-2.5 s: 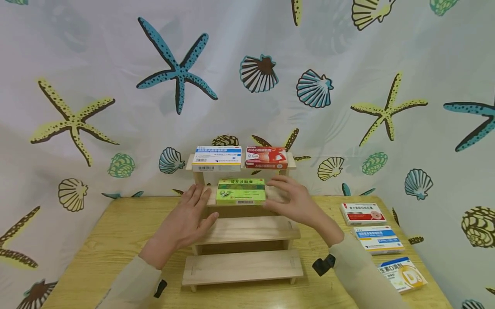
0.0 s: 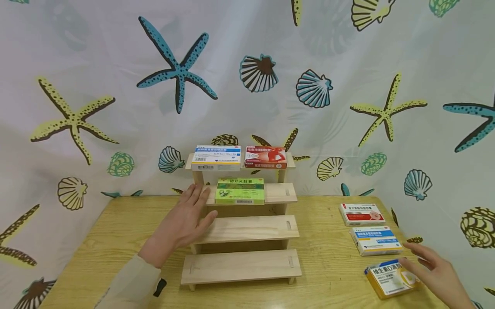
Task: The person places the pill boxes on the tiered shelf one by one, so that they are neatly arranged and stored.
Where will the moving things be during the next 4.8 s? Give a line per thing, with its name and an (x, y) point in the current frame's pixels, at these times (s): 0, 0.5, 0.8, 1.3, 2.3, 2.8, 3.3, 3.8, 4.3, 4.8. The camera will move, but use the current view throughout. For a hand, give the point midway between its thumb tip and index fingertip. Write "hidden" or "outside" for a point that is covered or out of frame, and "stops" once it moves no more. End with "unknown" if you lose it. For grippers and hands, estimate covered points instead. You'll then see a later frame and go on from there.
white and orange vitamin D3 box: (395, 277) (395, 277) (394, 276) (391, 276) (385, 274) (376, 269) (361, 251) (342, 238) (324, 231) (302, 226)
right hand: (372, 238) (375, 249) (373, 253) (373, 255) (365, 261) (355, 257) (342, 242) (323, 229) (307, 225) (288, 221)

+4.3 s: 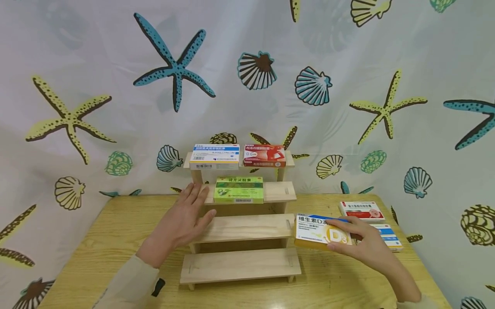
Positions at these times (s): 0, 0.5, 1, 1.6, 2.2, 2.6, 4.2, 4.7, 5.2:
white and orange vitamin D3 box: (323, 232) (303, 227) (288, 227) (273, 229) (259, 228) (250, 228) (244, 227) stops
right hand: (306, 224) (287, 220) (274, 220) (260, 221) (248, 220) (240, 220) (235, 220) (243, 218) (281, 210)

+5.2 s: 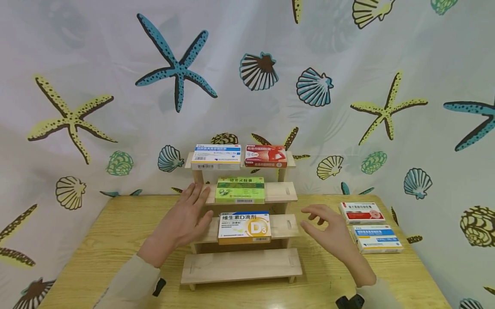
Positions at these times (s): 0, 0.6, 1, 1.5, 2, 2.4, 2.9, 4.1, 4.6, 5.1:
right hand: (282, 210) (324, 213) (344, 218) (358, 224) (360, 227) (358, 226) (355, 224) (353, 226) (352, 227) (349, 232)

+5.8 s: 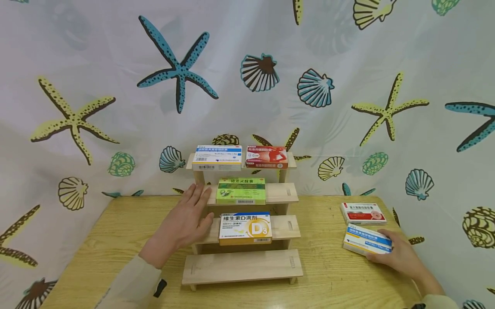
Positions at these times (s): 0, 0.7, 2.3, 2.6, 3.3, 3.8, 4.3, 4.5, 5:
white and blue pill box: (368, 242) (362, 239) (328, 258) (323, 264) (281, 274) (252, 279) (231, 276) (225, 276) (217, 274)
right hand: (347, 233) (337, 231) (307, 248) (302, 254) (267, 264) (241, 269) (222, 267) (217, 267) (210, 265)

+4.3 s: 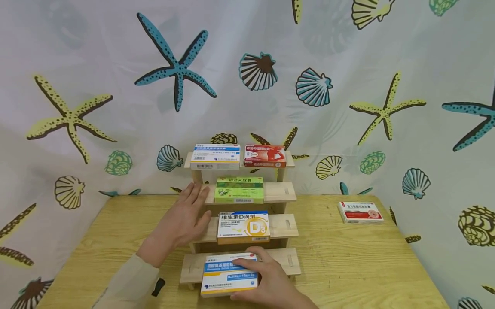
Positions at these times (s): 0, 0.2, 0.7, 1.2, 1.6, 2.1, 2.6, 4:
white and blue pill box: (229, 275) (223, 275) (215, 273) (211, 271) stops
right hand: (221, 266) (215, 266) (208, 264) (204, 262) (204, 261) (204, 261) (220, 258) (320, 215)

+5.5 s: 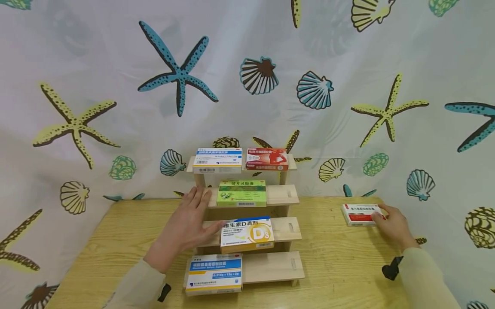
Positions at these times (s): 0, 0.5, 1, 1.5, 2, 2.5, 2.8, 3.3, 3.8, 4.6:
white and red pill box: (364, 215) (363, 215) (360, 215) (360, 216) (359, 217) (358, 218) (356, 218) (355, 219) (353, 221) (354, 223)
right hand: (351, 204) (348, 206) (345, 206) (345, 208) (344, 209) (344, 210) (343, 214) (341, 216) stops

